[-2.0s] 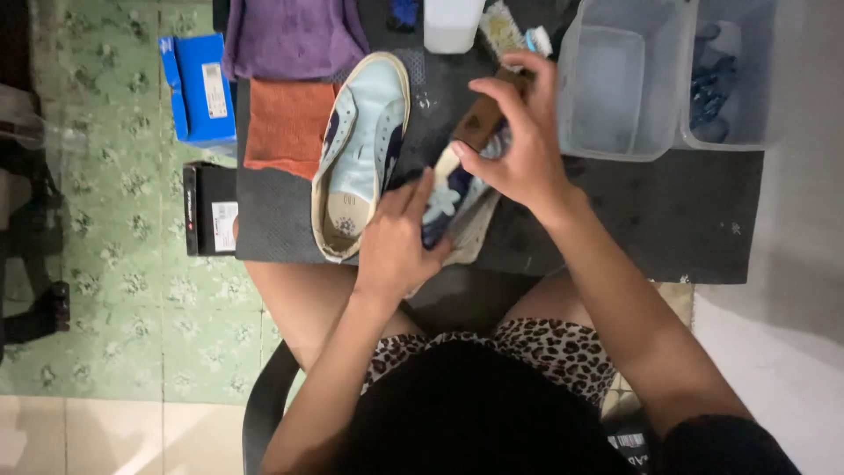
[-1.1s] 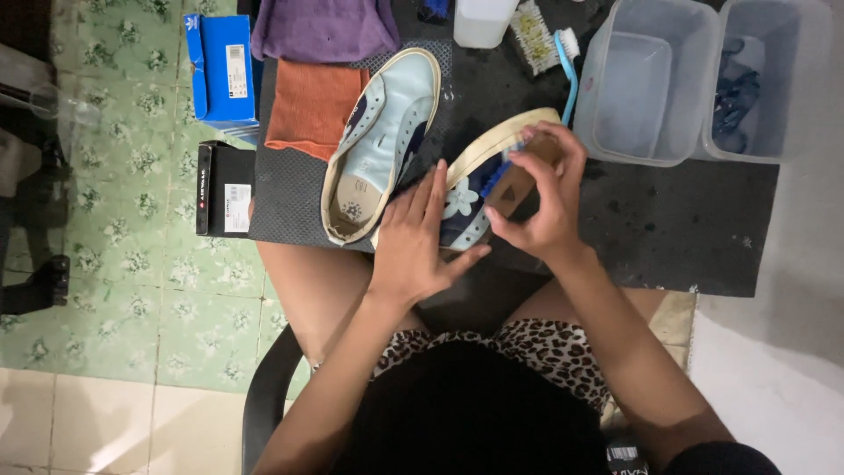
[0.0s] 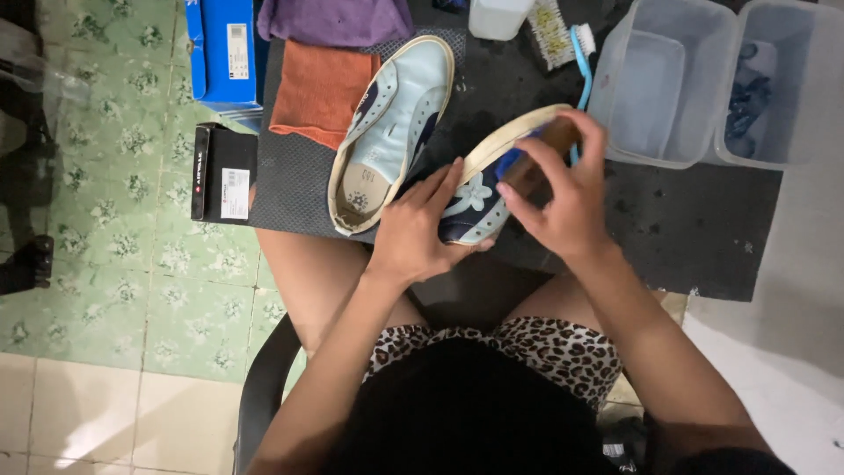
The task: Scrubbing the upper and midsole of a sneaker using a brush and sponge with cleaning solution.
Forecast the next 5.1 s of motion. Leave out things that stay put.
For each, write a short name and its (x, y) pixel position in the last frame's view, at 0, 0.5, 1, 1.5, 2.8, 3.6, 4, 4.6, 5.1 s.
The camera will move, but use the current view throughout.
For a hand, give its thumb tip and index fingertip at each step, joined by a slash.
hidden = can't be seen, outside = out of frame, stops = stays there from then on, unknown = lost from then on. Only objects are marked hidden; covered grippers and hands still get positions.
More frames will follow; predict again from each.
light blue and navy sneaker: (485, 182) (489, 186) (489, 184) (489, 188) (498, 164) stops
wooden brush with blue bristles: (535, 152) (557, 147) (549, 137) (531, 143) (482, 191) (481, 165) (520, 140) (608, 94) (514, 156)
left hand: (488, 246)/(463, 160) (482, 240)/(462, 168) (482, 237)/(461, 168) (482, 237)/(465, 169) (488, 216)/(471, 164) (485, 210)/(467, 158) (485, 210)/(467, 158) (484, 209)/(465, 157) (508, 206)/(468, 157)
right hand: (501, 185)/(516, 141) (516, 166)/(536, 124) (508, 156)/(529, 117) (496, 161)/(523, 131) (465, 216)/(465, 177) (463, 191)/(474, 157) (496, 164)/(516, 134) (565, 104)/(605, 75) (481, 184)/(495, 140)

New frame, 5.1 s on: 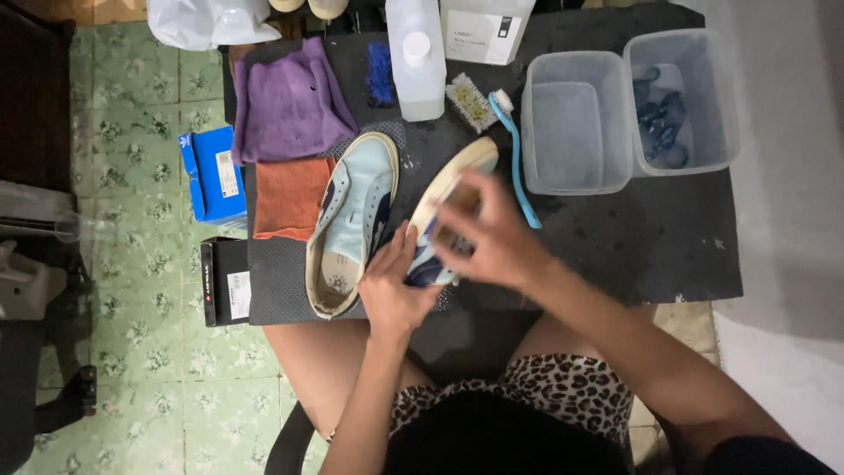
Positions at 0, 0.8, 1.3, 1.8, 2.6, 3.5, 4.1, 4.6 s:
wooden brush with blue bristles: (455, 218) (633, 183) (573, 117) (609, 159) (458, 255) (487, 158) (431, 260) (436, 280)
left hand: (460, 262)/(417, 227) (457, 265)/(420, 227) (448, 278)/(415, 224) (452, 273)/(417, 225) (445, 272)/(420, 228) (454, 272)/(420, 227) (438, 267)/(419, 225) (440, 261)/(421, 227)
right hand: (435, 247)/(432, 210) (685, 199)/(643, 162) (571, 141)/(554, 88) (602, 187)/(597, 135) (444, 303)/(435, 244) (461, 195)/(470, 144) (422, 303)/(405, 264) (423, 320)/(411, 283)

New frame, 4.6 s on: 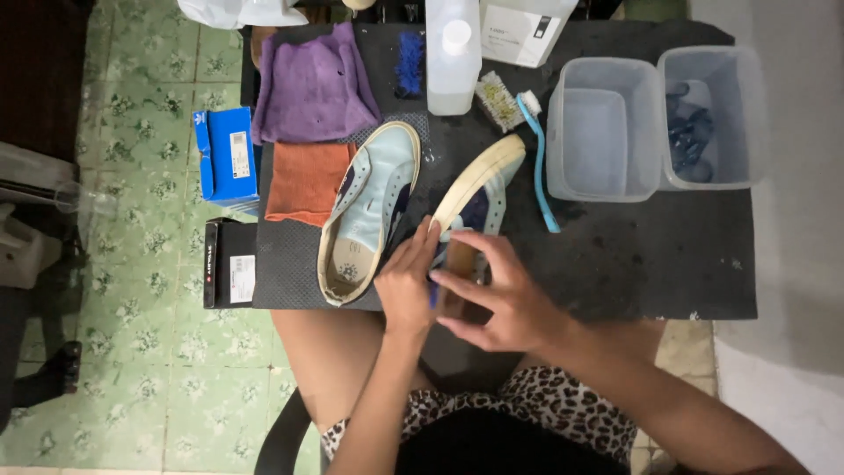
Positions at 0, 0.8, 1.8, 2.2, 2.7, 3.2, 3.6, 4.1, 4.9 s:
light blue and navy sneaker: (468, 214) (465, 222) (467, 239) (449, 256) (456, 255) (456, 253) (447, 251) (450, 220) (440, 221)
wooden brush with blue bristles: (452, 277) (500, 232) (594, 143) (556, 178) (553, 182) (523, 191) (510, 201) (519, 191) (469, 197)
left hand: (454, 260)/(439, 224) (463, 267)/(439, 225) (443, 261)/(432, 234) (405, 280)/(411, 274) (416, 275)/(422, 304) (423, 273)/(408, 238) (473, 301)/(469, 284) (471, 271)/(463, 241) (428, 255)/(430, 264)
right hand: (435, 318)/(427, 278) (473, 252)/(479, 220) (607, 157)/(614, 115) (526, 214)/(567, 149) (523, 216)/(559, 158) (499, 221)/(516, 175) (487, 230)/(503, 186) (491, 217)/(512, 176) (456, 226)/(458, 191)

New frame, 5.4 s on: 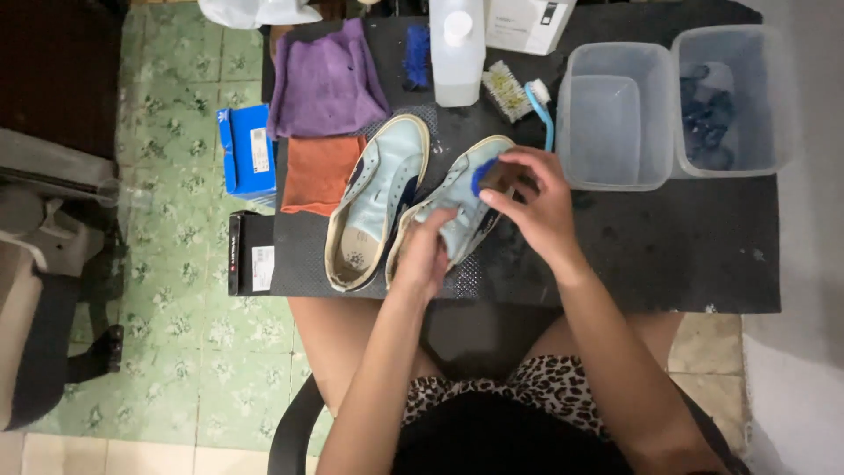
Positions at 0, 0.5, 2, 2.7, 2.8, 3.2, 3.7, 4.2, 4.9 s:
light blue and navy sneaker: (455, 211) (470, 198) (442, 217) (446, 224) (447, 222) (447, 230) (449, 221) (448, 214) (445, 222)
wooden brush with blue bristles: (496, 178) (513, 173) (473, 178) (470, 168) (483, 153) (466, 170) (496, 190) (504, 183) (486, 151)
left hand: (472, 191)/(448, 199) (480, 183)/(442, 166) (433, 193)/(427, 197) (440, 198)/(436, 204) (441, 197)/(437, 204) (439, 200)/(440, 208) (424, 205)/(433, 204) (401, 272)/(403, 244) (412, 286)/(398, 274)
right hand: (477, 196)/(503, 159) (498, 186)/(519, 152) (455, 212)/(453, 170) (456, 198)/(453, 164) (473, 189)/(468, 155) (453, 205)/(449, 168) (474, 213)/(479, 176) (486, 210)/(498, 164) (471, 174)/(482, 118)

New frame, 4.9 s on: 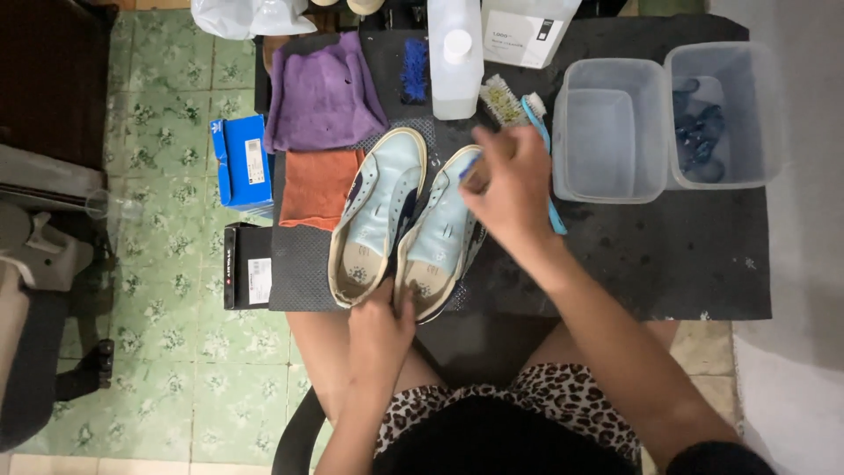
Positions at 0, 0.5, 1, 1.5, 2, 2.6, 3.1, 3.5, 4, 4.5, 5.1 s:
light blue and navy sneaker: (443, 234) (455, 223) (461, 229) (467, 229) (471, 210) (467, 212) (458, 230) (461, 226) (463, 229) (451, 219) (453, 223)
wooden brush with blue bristles: (483, 164) (515, 205) (518, 212) (505, 185) (458, 247) (461, 238) (559, 143) (507, 196) (507, 187) (505, 196) (482, 195)
left hand: (411, 298)/(397, 286) (422, 283)/(420, 273) (464, 292)/(442, 289) (472, 270)/(431, 230) (467, 272)/(439, 234) (462, 274)/(434, 238) (455, 267)/(431, 235) (433, 252)/(430, 233) (460, 294)/(408, 229) (447, 282)/(408, 235) (452, 291)/(410, 223)
right hand: (468, 187)/(479, 132) (503, 194)/(518, 165) (502, 219)/(531, 178) (474, 210)/(504, 156) (445, 269)/(441, 241) (446, 266)/(449, 242) (551, 152)/(564, 119) (496, 216)/(523, 167) (482, 217)/(517, 154) (502, 205)/(511, 162) (460, 222)/(466, 174)

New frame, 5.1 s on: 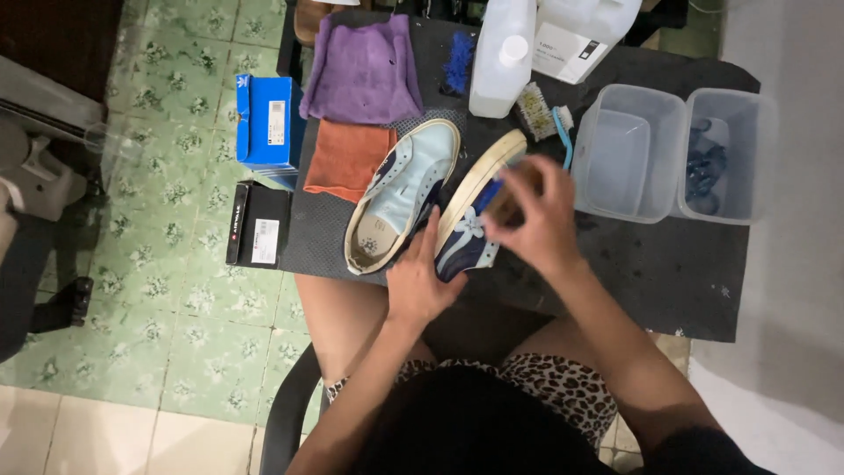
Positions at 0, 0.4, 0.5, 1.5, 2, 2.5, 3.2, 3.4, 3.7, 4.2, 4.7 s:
wooden brush with blue bristles: (509, 193) (503, 186) (503, 184) (500, 208) stops
left hand: (463, 277)/(435, 208) (453, 238)/(441, 194) (442, 233)/(436, 199) (442, 226)/(444, 210) stops
right hand: (484, 215)/(499, 171) (476, 204)/(496, 162) (481, 204)/(500, 161) (477, 231)/(498, 179) stops

